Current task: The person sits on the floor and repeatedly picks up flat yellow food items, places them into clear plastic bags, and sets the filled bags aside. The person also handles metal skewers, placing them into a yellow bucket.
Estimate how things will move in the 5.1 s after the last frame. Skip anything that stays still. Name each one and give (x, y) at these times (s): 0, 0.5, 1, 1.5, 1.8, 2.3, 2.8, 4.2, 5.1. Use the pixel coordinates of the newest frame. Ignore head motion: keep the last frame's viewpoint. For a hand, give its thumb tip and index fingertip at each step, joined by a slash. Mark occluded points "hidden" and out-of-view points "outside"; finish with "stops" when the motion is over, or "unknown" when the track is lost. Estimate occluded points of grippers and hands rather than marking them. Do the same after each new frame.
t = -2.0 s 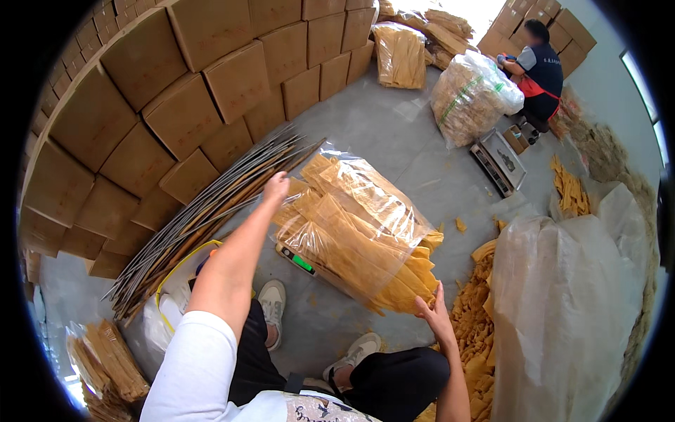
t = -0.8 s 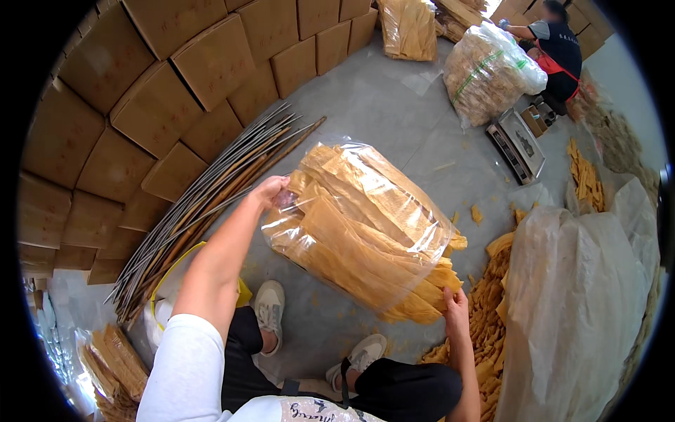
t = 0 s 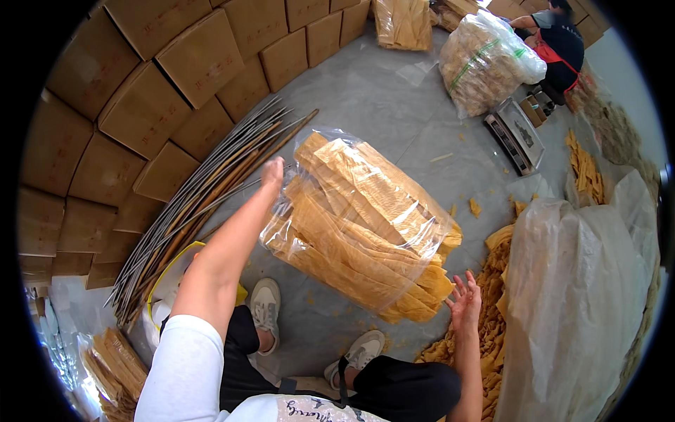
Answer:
large translucent plastic cover sheet: (572, 293) (572, 293) (572, 293) (572, 293) (572, 293) (572, 293) (572, 293) (572, 293) (561, 390)
left hand: (281, 161)/(281, 161) (314, 154)/(313, 148) (309, 169)/(308, 131) (346, 218)/(383, 191) (341, 216)/(386, 203) (353, 216)/(374, 189) (330, 150)/(330, 147) (364, 239)/(353, 192) (299, 291)/(310, 257)
right hand: (470, 281)/(467, 271) (455, 249)/(455, 238) (456, 264)/(450, 263) (436, 302)/(431, 286) (434, 299)/(434, 273) (426, 303)/(418, 277) (449, 265)/(454, 254) (431, 301)/(427, 293) (550, 403)/(549, 390)

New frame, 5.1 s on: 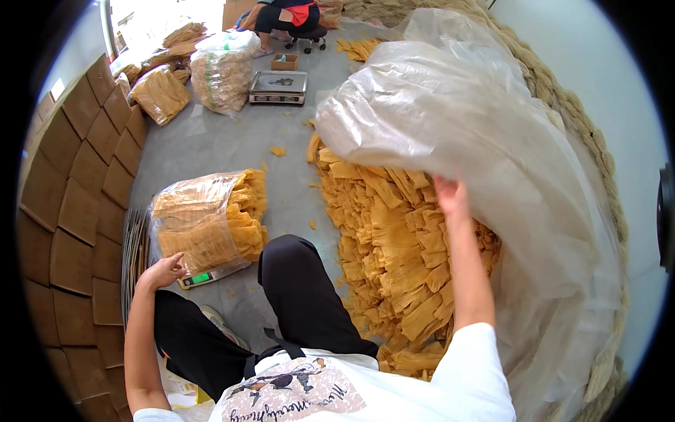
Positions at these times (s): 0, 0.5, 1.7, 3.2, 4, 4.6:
bunch of long yellow tofu skin sheets: hidden hidden (365, 181) (371, 209) (338, 198) (280, 243)
large translucent plastic cover sheet: (494, 164) (482, 147) (445, 135) stops
left hand: (186, 272)/(181, 253) (186, 277)/(184, 258) (153, 303)/(147, 287) (169, 281)/(162, 259) (332, 219)/(334, 180) (263, 208)/(261, 197)
right hand: (460, 168)/(449, 166) (429, 150)/(427, 148) (362, 203)/(388, 181) (385, 246)/(386, 239) (407, 190)/(373, 187) (302, 260)/(293, 211)

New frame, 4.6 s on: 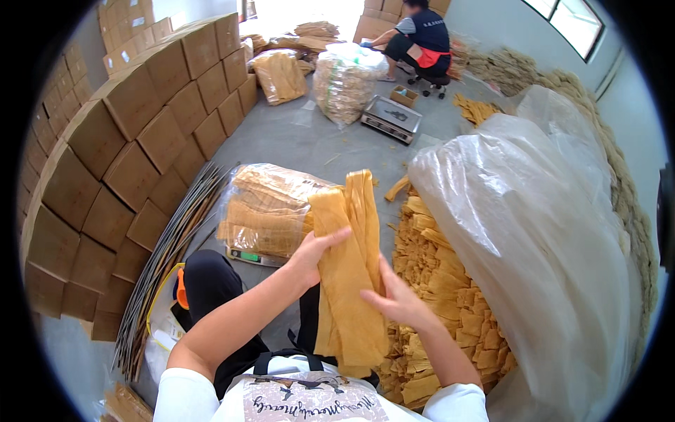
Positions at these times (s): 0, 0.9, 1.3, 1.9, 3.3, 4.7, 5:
clear plastic bag of yellow tofu skin sheets: (276, 211) (276, 211) (276, 211) (280, 213) (272, 209) (280, 226) (286, 228)
bunch of long yellow tofu skin sheets: (349, 269) (340, 286) (376, 272) (390, 218) (341, 210) (326, 201) (323, 205)
left hand: (350, 233)/(350, 221) (344, 254)/(343, 240) (397, 237)/(380, 212) (312, 215)/(298, 205) (301, 200)/(295, 200) (246, 185)/(245, 190) (246, 189)/(246, 193)
right hand: (361, 293)/(372, 247) (365, 234)/(395, 191) (364, 290)/(397, 241) (387, 222)/(394, 188) (339, 216)/(330, 192) (327, 201)/(330, 185) (319, 202)/(325, 189)

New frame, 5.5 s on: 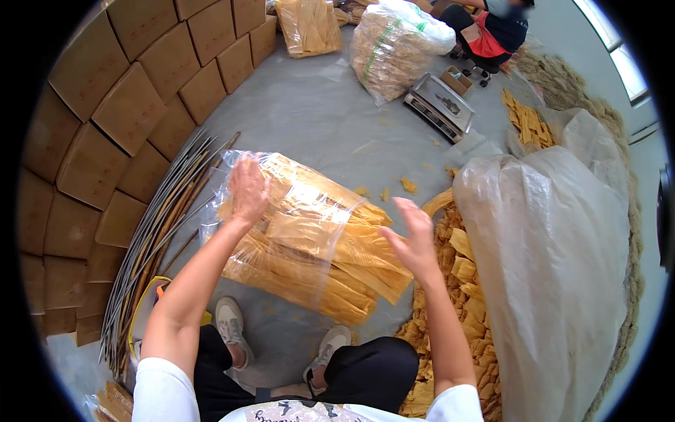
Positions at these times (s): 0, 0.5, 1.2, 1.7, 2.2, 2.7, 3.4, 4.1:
bunch of long yellow tofu skin sheets: (343, 242) (352, 240) (338, 230) (321, 231) (309, 225) stops
left hand: (268, 179)/(258, 159) (330, 245)/(321, 238) (297, 180)/(294, 179) (244, 185)/(245, 172) (236, 175)/(218, 151) (205, 306)/(206, 273) (187, 321)/(191, 323) (198, 363)/(189, 342)
right hand: (382, 233)/(400, 204) (402, 256)/(415, 244) (394, 254)/(409, 244) (377, 245)/(383, 245) (395, 247)/(408, 238) (386, 363)/(389, 360) (400, 355)/(406, 343) (472, 273)/(463, 273)

